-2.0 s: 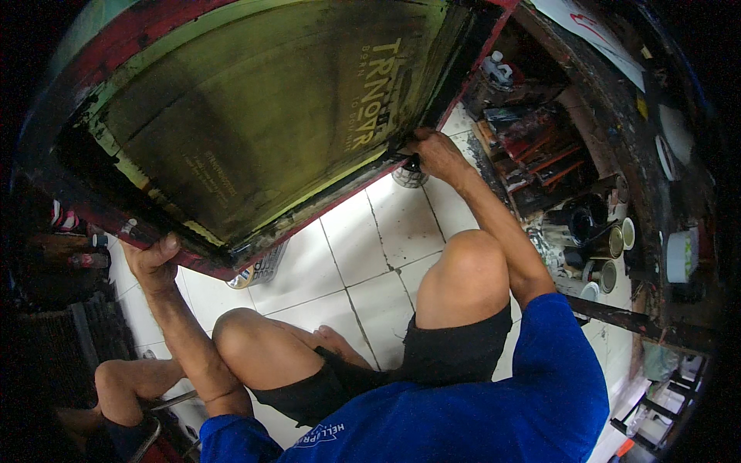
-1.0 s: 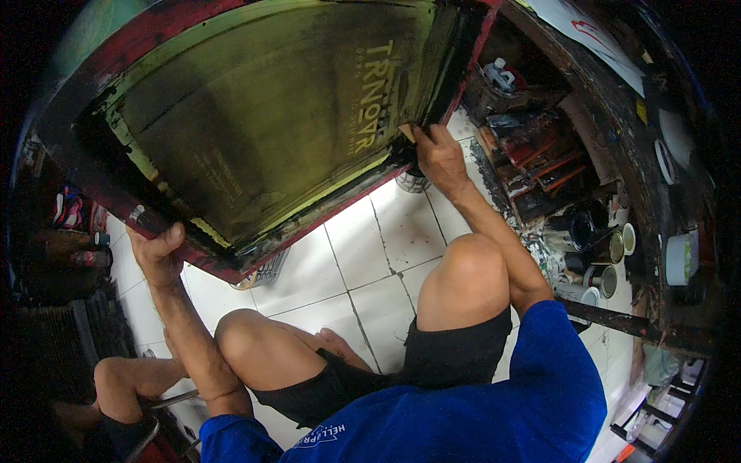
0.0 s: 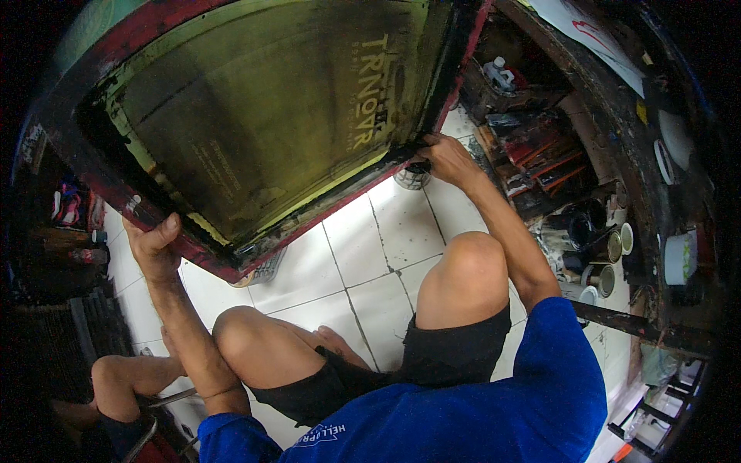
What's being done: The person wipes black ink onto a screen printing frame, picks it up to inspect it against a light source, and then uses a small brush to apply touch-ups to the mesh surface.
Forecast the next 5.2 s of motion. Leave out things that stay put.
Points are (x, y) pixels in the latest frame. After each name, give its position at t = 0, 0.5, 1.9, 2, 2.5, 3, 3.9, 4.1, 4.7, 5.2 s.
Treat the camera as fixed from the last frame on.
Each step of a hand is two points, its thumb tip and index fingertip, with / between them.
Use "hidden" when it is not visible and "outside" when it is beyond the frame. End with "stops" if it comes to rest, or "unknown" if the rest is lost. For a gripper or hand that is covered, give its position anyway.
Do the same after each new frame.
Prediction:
red screen frame with black-inked mesh: (272, 116) (250, 130) (257, 133) (255, 130) (261, 124) (252, 131) (259, 146) (261, 145) (252, 138) (258, 132)
small cardboard scraper: (424, 144) (425, 145) (427, 155) (435, 156) (526, 236) (536, 255) (387, 37) stops
black rag: hidden hidden hidden (529, 258) (529, 258) (529, 258) (529, 258) (529, 258) (529, 258) (524, 292)
left hand: (172, 219)/(137, 176) (160, 193)/(159, 171) (148, 195)/(160, 181) (149, 192)/(163, 181) (146, 192)/(160, 180) (142, 197)/(152, 184) (145, 202)/(158, 191) (144, 195)/(153, 181) (135, 187)/(147, 177) (136, 171)/(147, 165)
right hand: (434, 161)/(419, 154) (440, 156)/(434, 141) (447, 167)/(436, 155) (455, 170)/(446, 156) (525, 238)/(530, 239) (535, 263)/(539, 262) (455, 96)/(464, 89) (468, 178)/(475, 170) (491, 253)/(504, 232) (508, 299)/(510, 290)

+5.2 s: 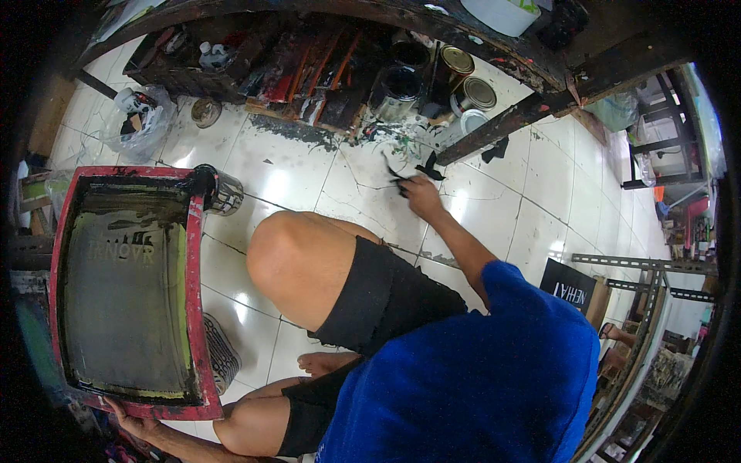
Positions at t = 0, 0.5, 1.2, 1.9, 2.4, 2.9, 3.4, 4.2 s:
red screen frame with black-inked mesh: (127, 292) (128, 294) (127, 311) (114, 321) (112, 337) (110, 352) (113, 351) (119, 343)
black rag: (401, 183) (467, 177) (373, 184) (176, 153) (178, 150) (169, 167) (162, 135) (137, 129)
left hand: (105, 398)/(108, 387) (104, 403)/(106, 393) (110, 414)/(106, 397) (126, 433)/(115, 416) (130, 433)/(121, 415) (133, 436)/(122, 422) (153, 459)/(139, 444) outside/(130, 453)
right hand: (409, 194)/(403, 185) (466, 189)/(466, 170) (385, 187)/(377, 174) (184, 150)/(178, 143) (185, 151)/(182, 143) (180, 175)/(175, 170) (163, 123)/(157, 118) (253, 164)/(236, 128)

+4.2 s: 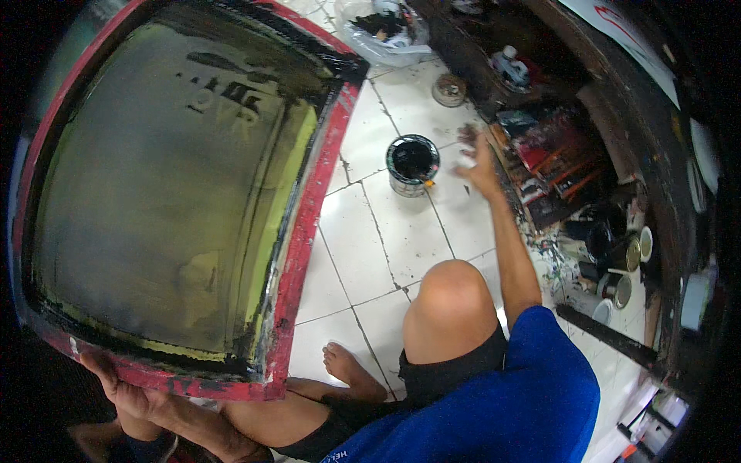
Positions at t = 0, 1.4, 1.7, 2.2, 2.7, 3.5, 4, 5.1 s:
red screen frame with black-inked mesh: (171, 197) (218, 162) (222, 174) (203, 143) (76, 191) (108, 146) (171, 172) (167, 165)
open can of black ink: (412, 164) (570, 278) (571, 277) hidden hidden hidden hidden hidden
left hand: (82, 353)/(79, 312) (99, 301)/(103, 275) (100, 302)/(103, 276) (53, 198)/(74, 176) unknown
right hand: (452, 169)/(468, 125) (557, 276)/(587, 291) (541, 291)/(564, 296) (551, 249)/(573, 218) unknown

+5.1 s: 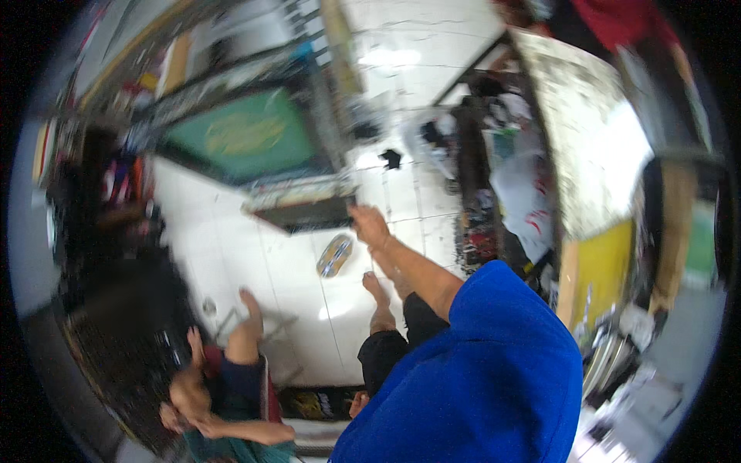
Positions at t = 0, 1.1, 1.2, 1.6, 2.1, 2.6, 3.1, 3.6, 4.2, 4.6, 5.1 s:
red screen frame with black-inked mesh: (303, 211) (335, 203) (335, 203) (335, 203) (335, 203) (335, 203) (335, 203) (335, 203) (335, 203) hidden hidden
screen frame with clean green mesh: hidden (353, 31) (353, 31) (353, 31) (350, 28) (359, 25) (383, 9) outside (593, 76) (615, 175) (600, 242)
left hand: (360, 394)/(350, 391) (340, 251)/(329, 250) (350, 236)/(337, 232) (392, 128)/(380, 125) (339, 42)/(315, 39) (354, 36)/(334, 32) (379, 37)/(367, 30) (443, 7)/outside (534, 190)/(496, 107) (569, 177)/(562, 124) (592, 203)/(594, 184)
right hand: (357, 228)/(353, 211) (549, 236)/(561, 226) (556, 205)/(569, 194) (542, 80)/(562, 72) (552, 85)/(571, 88) (552, 82)/(570, 85) (550, 87)/(566, 82) (548, 86)/(566, 73) (626, 215)/(624, 201) (598, 303)/(601, 296) (565, 337)/(567, 333)

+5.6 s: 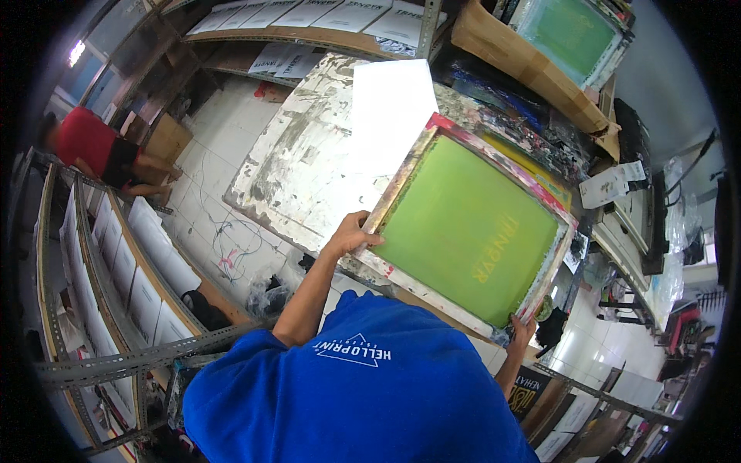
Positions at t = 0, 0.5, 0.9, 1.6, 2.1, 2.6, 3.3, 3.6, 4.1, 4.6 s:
screen frame with clean green mesh: (469, 229) (472, 225) (472, 225) (479, 223) (477, 226) (495, 141) hidden hidden hidden hidden
stack of white sheets: (391, 116) (392, 108) (394, 108) (347, 128) (346, 147) stops
left hand: (379, 239)/(375, 225) (375, 151)/(346, 155) (372, 149)/(346, 148) (296, 151)/(276, 133) (378, 207)/(362, 182) (351, 198)/(338, 180) (39, 235)/(32, 211) unknown
right hand: (514, 319)/(521, 306) (506, 331)/(514, 321) (504, 334)/(512, 324) (511, 322)/(514, 313) (511, 321)/(517, 309) (584, 270)/(600, 245) unknown

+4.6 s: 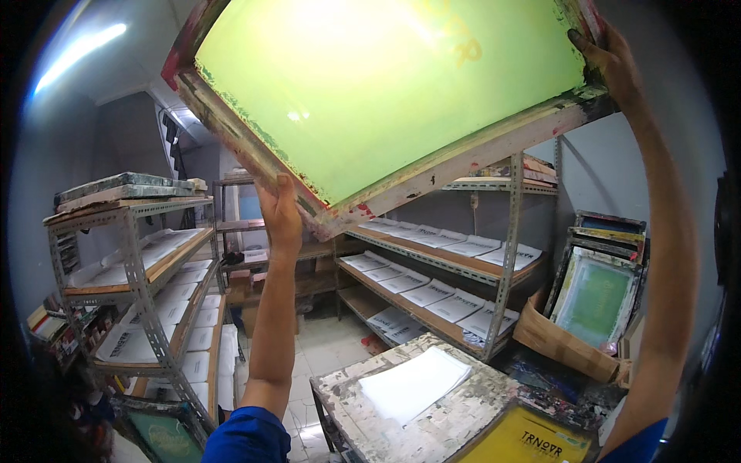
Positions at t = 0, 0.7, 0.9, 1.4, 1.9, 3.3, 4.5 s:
screen frame with clean green mesh: (382, 72) (394, 81) (391, 78) (406, 81) (409, 89) (427, 75) (448, 67)
left hand: (282, 175)/(272, 158) (298, 190)/(287, 177) (300, 189)/(287, 172) (312, 191)/(300, 172) (319, 193)/(306, 175) (313, 141)/(307, 126) (326, 124)/(307, 118)
right hand: (571, 32)/(572, 14) (576, 48)/(577, 26) (582, 55)/(583, 33) (589, 69)/(591, 48) (588, 71)/(590, 47) (611, 72)/(618, 53) (634, 99)/(638, 85)

